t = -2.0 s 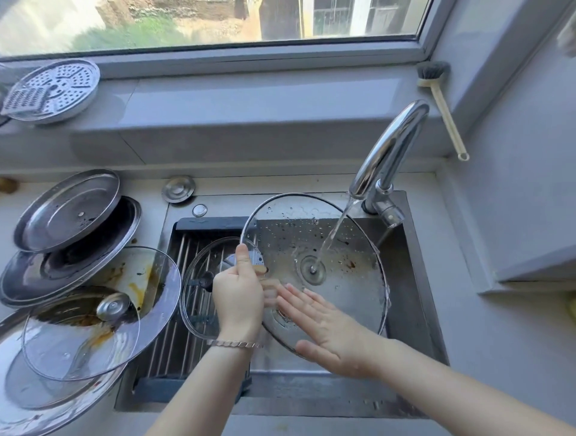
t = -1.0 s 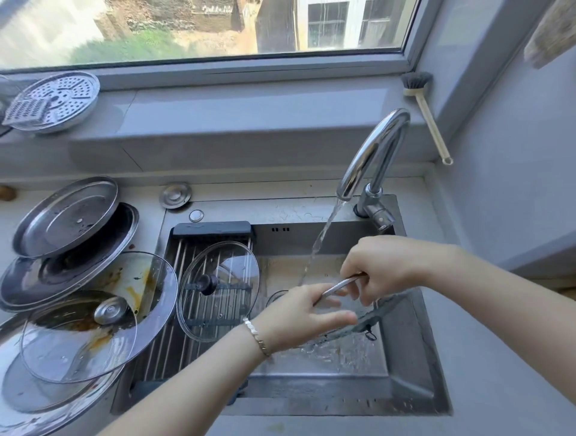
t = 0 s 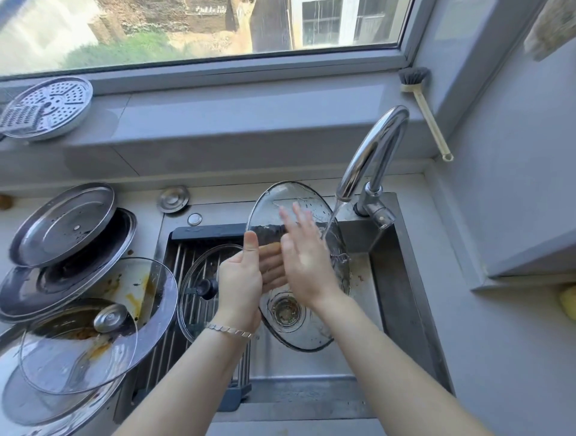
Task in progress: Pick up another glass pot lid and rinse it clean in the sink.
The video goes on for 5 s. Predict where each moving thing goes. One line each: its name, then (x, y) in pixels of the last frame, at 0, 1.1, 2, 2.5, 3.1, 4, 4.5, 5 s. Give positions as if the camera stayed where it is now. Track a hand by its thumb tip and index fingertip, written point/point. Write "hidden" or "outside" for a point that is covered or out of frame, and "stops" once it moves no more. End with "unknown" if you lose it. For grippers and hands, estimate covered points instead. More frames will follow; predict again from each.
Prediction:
large dark-rimmed glass pot lid: (299, 266) (309, 292) (296, 260) (280, 264) (274, 263) (317, 308) (312, 302) (348, 289)
left hand: (254, 228)/(282, 247) (283, 259)/(302, 276) (238, 236)/(271, 251) (210, 244)/(248, 251) (211, 248)/(247, 255) (259, 266)/(286, 285) (234, 273)/(265, 282) (286, 305)/(305, 318)
right hand: (284, 231)/(280, 204) (333, 210)/(335, 218) (261, 303)/(254, 262) (297, 290)/(301, 253) (280, 301)/(309, 259) (271, 257)/(266, 221) (379, 265)/(368, 274) (378, 218)/(375, 232)

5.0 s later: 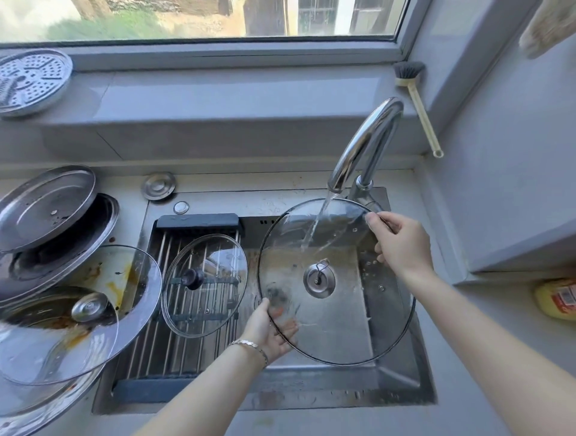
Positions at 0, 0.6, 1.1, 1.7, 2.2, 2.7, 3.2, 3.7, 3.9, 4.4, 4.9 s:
large dark-rimmed glass pot lid: (336, 281) (297, 289) (307, 282) (332, 295) (287, 272) (322, 270) (284, 286) (280, 283) (287, 290) (301, 296) (300, 310)
left hand: (273, 297)/(292, 310) (258, 259)/(261, 269) (297, 263)/(294, 261) (254, 290)/(249, 302) (206, 238)/(225, 237) (255, 278)/(269, 282) (244, 262)/(248, 275) (242, 265)/(248, 277) (256, 272)/(259, 285) (266, 268)/(275, 264) (216, 324)/(229, 317)
right hand: (369, 211)/(365, 225) (345, 268)/(336, 275) (316, 311)/(305, 267) (382, 269)/(376, 271) (339, 284)/(331, 280) (372, 237)/(369, 239) (365, 245)/(368, 234) (348, 235)/(353, 218) (294, 278)/(298, 255) (316, 261)/(306, 261) (318, 248)/(309, 257)

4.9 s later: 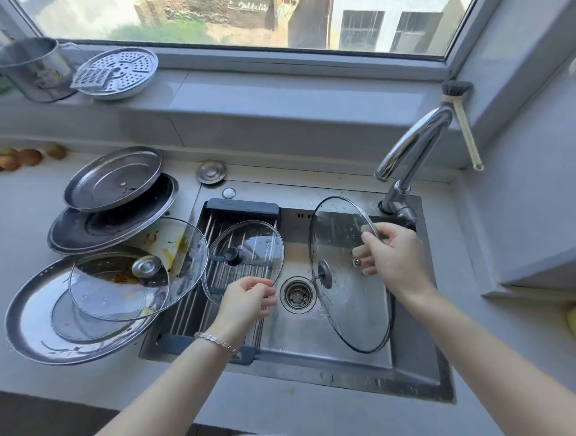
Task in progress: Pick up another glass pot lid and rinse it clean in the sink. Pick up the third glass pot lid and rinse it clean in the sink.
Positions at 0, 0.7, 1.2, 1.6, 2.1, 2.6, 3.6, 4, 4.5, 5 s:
large dark-rimmed glass pot lid: (349, 274) (288, 279) (270, 279) (254, 282) (249, 282) stops
glass pot lid with steel knob: (140, 269) (140, 269) (140, 269) (140, 269) (140, 269) (137, 265) (288, 241) (328, 243) (317, 238) (320, 244)
left hand: (262, 289)/(274, 284) (181, 299)/(191, 293) (179, 290)/(189, 284) (166, 302)/(176, 294) (173, 303)/(181, 300) (162, 284)/(162, 276) (239, 248)/(254, 257) (253, 230)/(289, 238) (254, 211)/(284, 226) (257, 212)/(287, 228)
right hand: (364, 231)/(356, 235) (328, 249)/(323, 246) (305, 251)/(299, 246) (291, 270)/(287, 270) (292, 280)/(300, 290) (281, 290)/(277, 293) (328, 255)/(331, 245) (379, 266)/(371, 255) (395, 206)/(394, 225) (402, 216)/(394, 229)

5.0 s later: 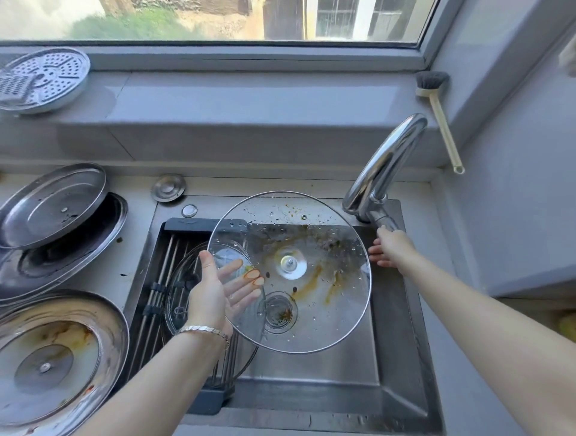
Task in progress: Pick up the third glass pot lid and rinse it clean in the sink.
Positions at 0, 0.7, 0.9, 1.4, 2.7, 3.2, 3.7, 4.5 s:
glass pot lid with steel knob: (289, 271) (310, 274) (310, 279) (324, 295) (287, 282) (330, 297) (309, 271) (292, 319)
left hand: (206, 247)/(246, 260) (225, 246)/(264, 261) (224, 249)/(263, 264) (235, 258)/(275, 274) (206, 260)/(245, 271) (239, 263)/(275, 285) (215, 252)/(259, 264) (232, 268)/(255, 292)
right hand: (379, 229)/(372, 243) (284, 275)/(299, 236) (288, 281)/(300, 233) (267, 301)/(269, 251) (316, 296)/(338, 256) (246, 260)/(262, 213) (252, 283)/(254, 246) (348, 302)/(349, 286)

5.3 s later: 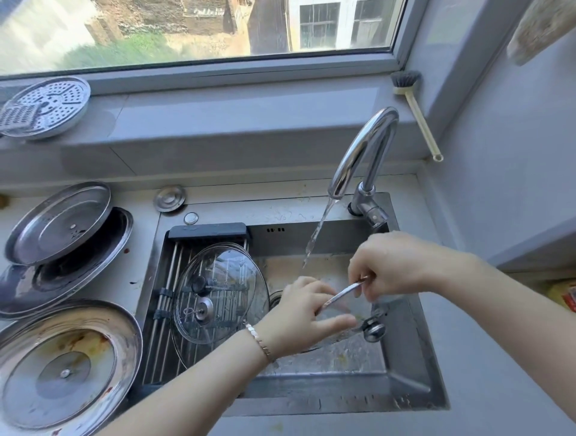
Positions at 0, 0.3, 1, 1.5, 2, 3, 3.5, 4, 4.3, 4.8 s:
glass pot lid with steel knob: (337, 319) (323, 291) (318, 283) (316, 291) (317, 294) (297, 270) (284, 262) (316, 288) (353, 296) (305, 287)
left hand: (359, 320)/(347, 306) (304, 251)/(323, 270) (272, 248)/(299, 277) (278, 255)/(307, 276) (277, 265)/(306, 286) (234, 248)/(275, 263) (219, 248)/(263, 260) (252, 264)/(280, 278) (280, 297)/(297, 315) (241, 270)/(246, 290)
right hand: (362, 288)/(348, 290) (317, 245)/(309, 205) (277, 245)/(283, 212) (280, 235)/(306, 210) (339, 228)/(355, 235) (267, 315)/(259, 276) (275, 316)/(288, 265) (380, 267)/(371, 277) (404, 242)/(399, 253) (373, 257)/(359, 265)

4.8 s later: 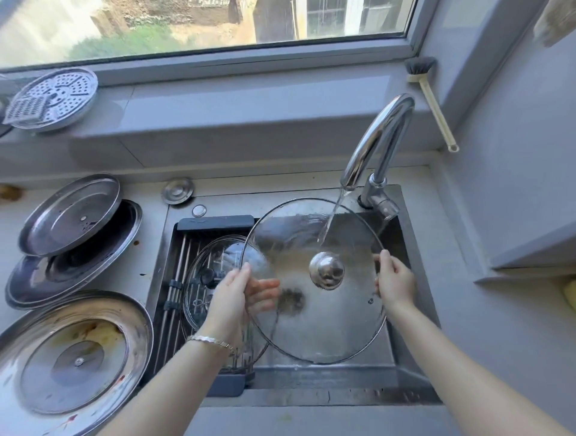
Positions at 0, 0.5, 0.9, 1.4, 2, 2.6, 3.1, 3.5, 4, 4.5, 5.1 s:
glass pot lid with steel knob: (315, 280) (312, 302) (348, 292) (336, 292) (330, 253) (322, 275) (304, 285) (312, 272) (363, 301) (339, 310) (214, 278)
left hand: (250, 263)/(256, 283) (292, 276)/(293, 277) (318, 253)/(331, 269) (262, 261)/(275, 264) (255, 257)/(267, 265) (274, 255)/(275, 259) (267, 264)/(271, 266) (294, 268)/(293, 272) (273, 302)/(282, 293) (229, 319)/(240, 313) (132, 330)/(142, 328)
right hand: (384, 251)/(370, 258) (323, 307)/(314, 269) (370, 266)/(365, 258) (386, 284)/(382, 283) (386, 219)/(381, 226) (383, 251)/(390, 249) (354, 226)/(355, 224) (304, 296)/(295, 277) (367, 250)/(362, 250) (325, 253)/(321, 262) (253, 243)/(249, 249)

